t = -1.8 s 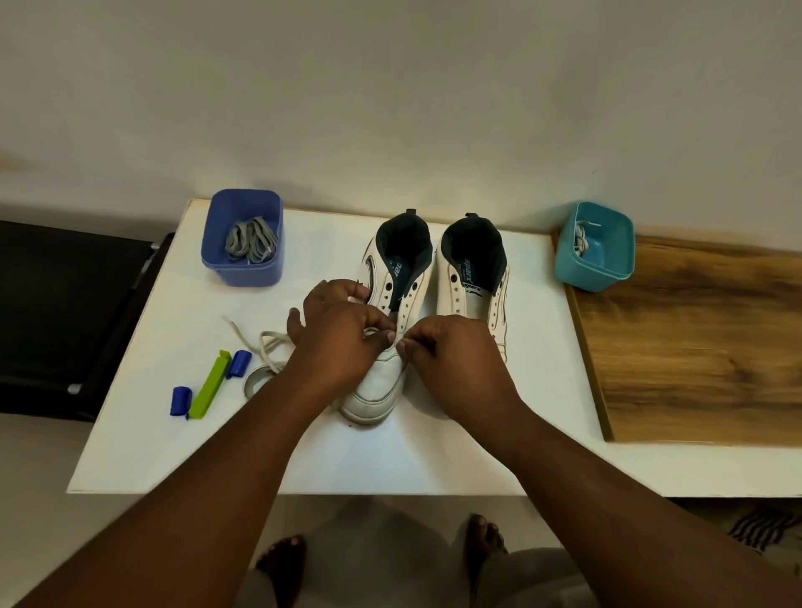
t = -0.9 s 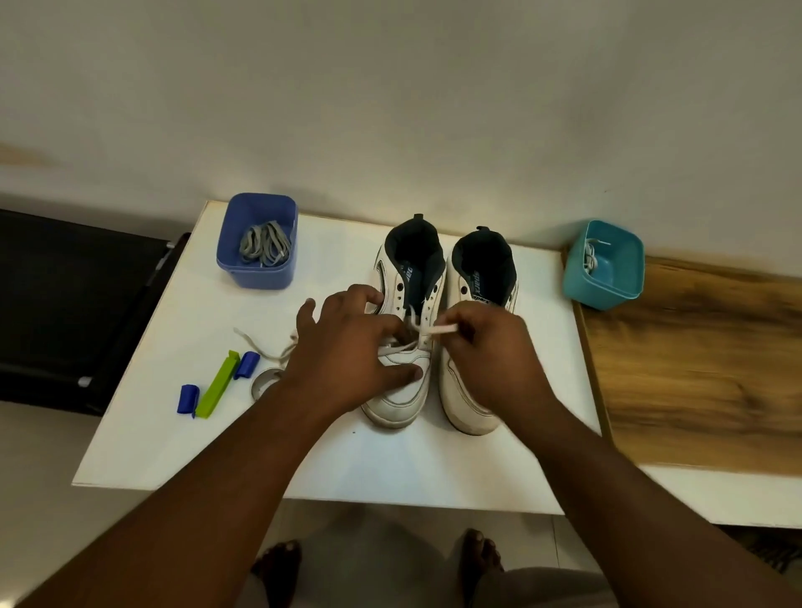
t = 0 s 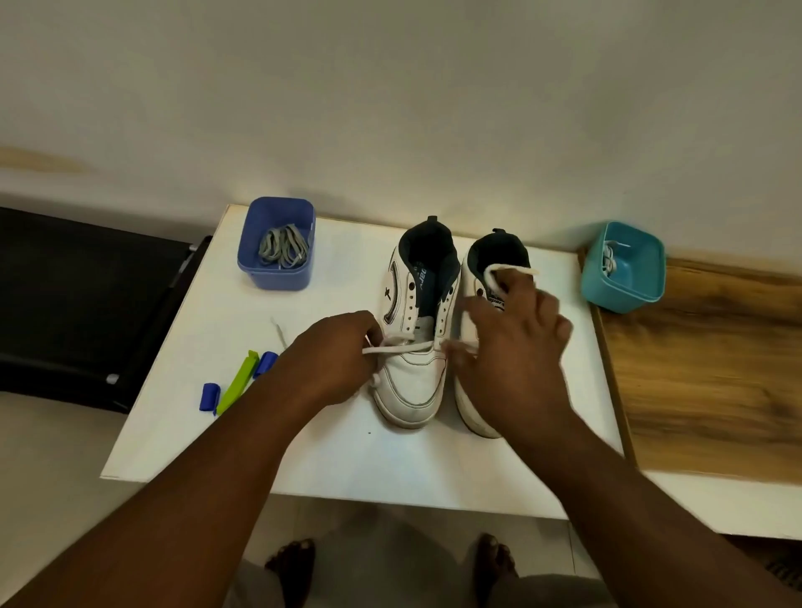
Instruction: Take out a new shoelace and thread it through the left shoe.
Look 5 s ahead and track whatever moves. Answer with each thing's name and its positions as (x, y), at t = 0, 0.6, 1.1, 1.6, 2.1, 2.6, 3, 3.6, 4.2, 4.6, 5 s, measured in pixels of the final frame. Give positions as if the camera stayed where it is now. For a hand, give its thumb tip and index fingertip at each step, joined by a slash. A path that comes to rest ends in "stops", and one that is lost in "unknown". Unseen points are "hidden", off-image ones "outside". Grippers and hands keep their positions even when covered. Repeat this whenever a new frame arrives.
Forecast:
white shoelace: (401, 349) (434, 331) (440, 331) (445, 337) (426, 344) (381, 317) (378, 308) (440, 346) (433, 329) (423, 329) (405, 338)
white sneaker with dark lining: (417, 323) (424, 316) (431, 319) (433, 321) (419, 327) (424, 325) (427, 326) (435, 334) (425, 337) stops
left hand: (379, 356)/(380, 349) (393, 360)/(385, 348) (418, 342)/(418, 323) (408, 349)/(410, 344) (396, 337)/(387, 338) (297, 261)/(322, 286) (278, 239)/(301, 245) (300, 220)/(323, 245) (409, 353)/(397, 293) (411, 331)/(398, 334) (385, 329)/(378, 319)
right hand: (450, 344)/(463, 306) (522, 285)/(514, 285) (573, 266)/(564, 266) (491, 293)/(490, 275) (472, 310)/(470, 288) (452, 329)/(451, 329) (458, 332)/(455, 330) (625, 227)/(598, 210) (451, 355)/(458, 346) (452, 351)/(452, 350) (482, 355)/(481, 339)

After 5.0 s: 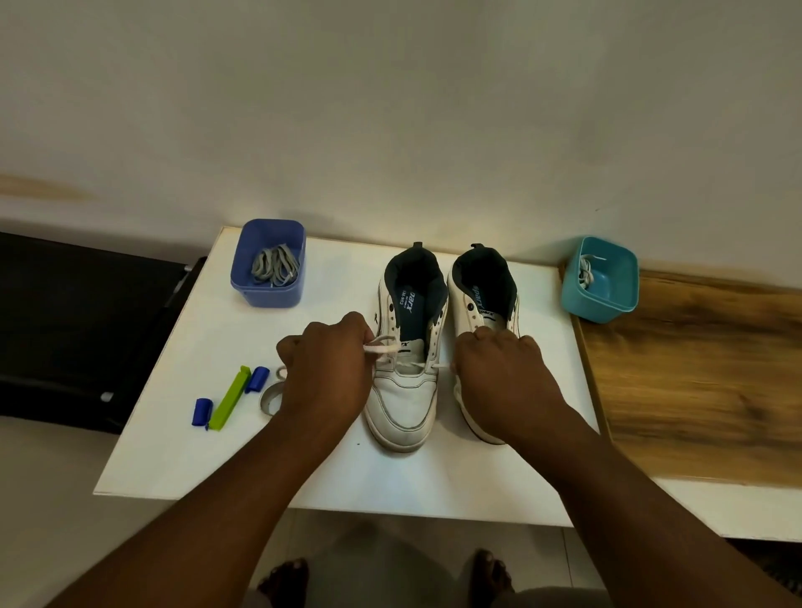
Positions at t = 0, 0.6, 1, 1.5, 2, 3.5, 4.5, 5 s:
white shoelace: (391, 351) (400, 364) (397, 365) (411, 364) (399, 297) hidden hidden hidden
left hand: (372, 342)/(365, 333) (391, 360)/(382, 362) (384, 352)/(370, 363) (387, 343)/(381, 320) (397, 134)/(453, 134) unknown
right hand: (465, 365)/(464, 350) (443, 361)/(456, 377) (461, 367)/(461, 365) (466, 314)/(461, 323) (589, 177)/(556, 188) unknown

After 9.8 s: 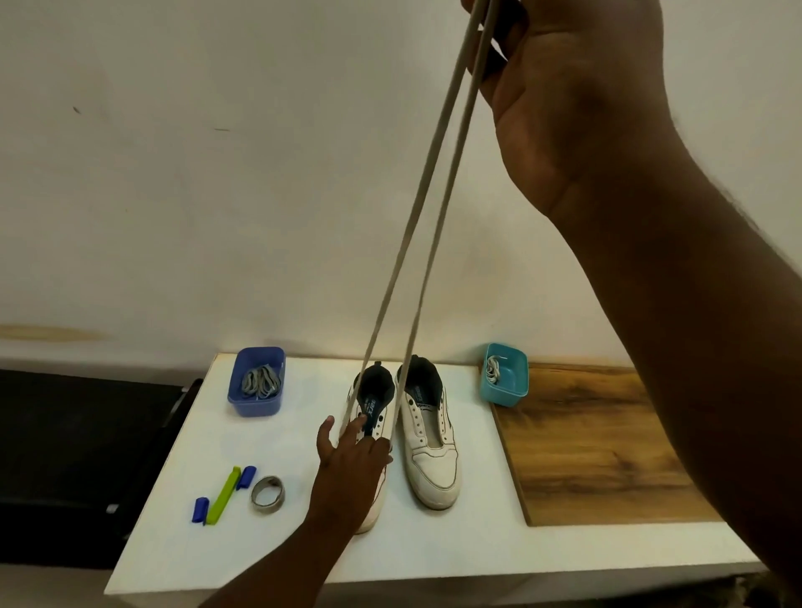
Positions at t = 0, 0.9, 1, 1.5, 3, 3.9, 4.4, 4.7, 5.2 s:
white shoelace: hidden hidden hidden (419, 195) (427, 409) (369, 453) (364, 500) (363, 502) (369, 504)

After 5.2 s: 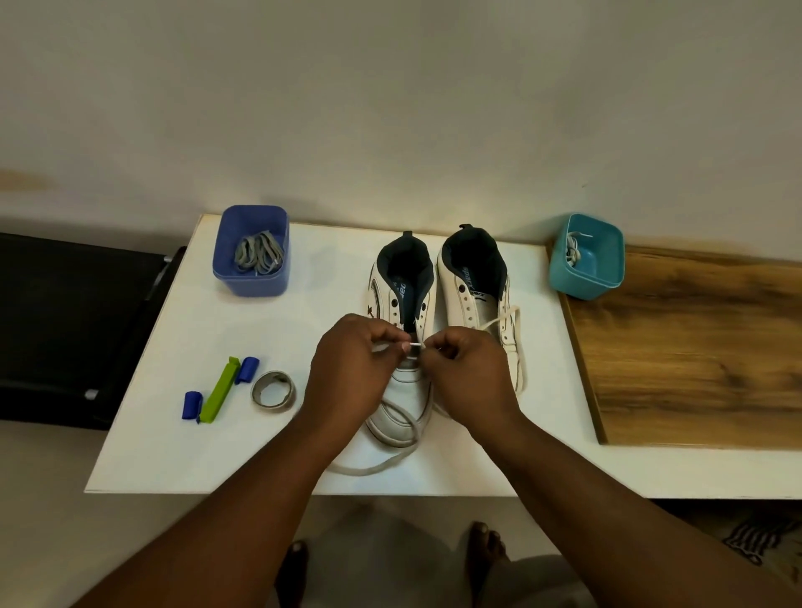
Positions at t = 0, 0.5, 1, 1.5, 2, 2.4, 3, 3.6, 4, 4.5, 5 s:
white shoelace: (403, 414) (404, 420) (404, 415) (426, 402) (442, 354) (457, 334) (450, 339) (437, 342) (436, 340) (430, 341) (446, 336)
left hand: (406, 339)/(410, 334) (407, 347)/(409, 341) (417, 347)/(411, 335) (434, 366)/(411, 321) (450, 377)/(401, 324) (429, 385)/(399, 325) (420, 396)/(401, 330) (421, 394)/(398, 327) (422, 392)/(400, 319) (416, 390)/(394, 325) (411, 375)/(384, 324)
right hand: (429, 351)/(422, 359) (424, 352)/(423, 357) (445, 336)/(444, 344) (448, 332)/(437, 329) (469, 329)/(461, 306) (586, 260)/(596, 243) (544, 267)/(547, 259) (457, 324)/(452, 324) (450, 328)/(445, 306) (432, 350)/(441, 332) (472, 335)/(487, 322)

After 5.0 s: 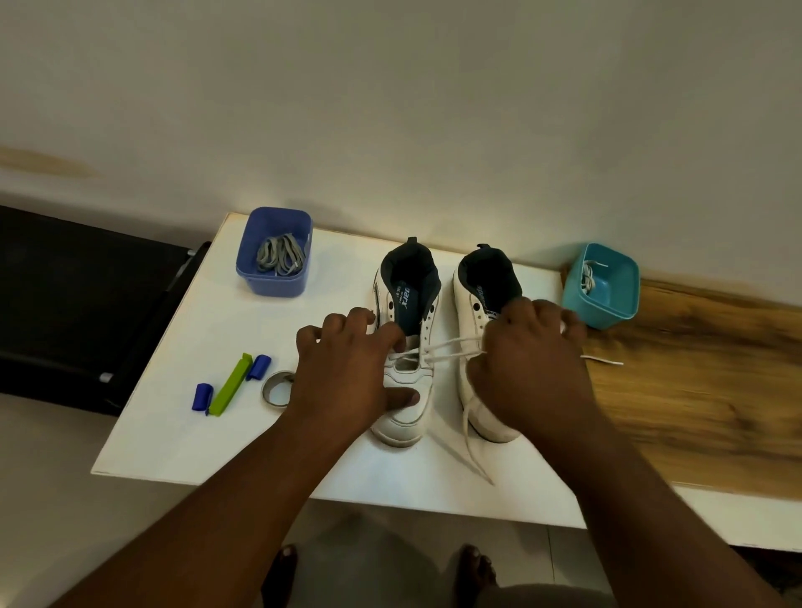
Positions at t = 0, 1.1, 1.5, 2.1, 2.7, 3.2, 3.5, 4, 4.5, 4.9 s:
white shoelace: (457, 352) (515, 353) (466, 355) (458, 348) (417, 404) (413, 402) (408, 371) (403, 386) (404, 384) (428, 363)
white sneaker with dark lining: (406, 341) (392, 321) (392, 321) (392, 321) (391, 344) (396, 342) (397, 340) (405, 343) stops
left hand: (421, 387)/(398, 335) (487, 402)/(475, 358) (464, 358)/(453, 342) (419, 405)/(424, 401) (386, 324)/(357, 343) (369, 334)/(377, 343) (375, 334)/(382, 342) (380, 337)/(389, 344) (386, 347)/(387, 350) (367, 337)/(373, 345)
right hand: (484, 354)/(499, 342) (522, 274)/(515, 281) (451, 323)/(456, 309) (522, 282)/(504, 244) (414, 342)/(402, 340) (395, 349)/(392, 345) (399, 345)/(389, 331) (401, 350)/(397, 339) (397, 352)/(396, 337) (438, 321)/(421, 304)

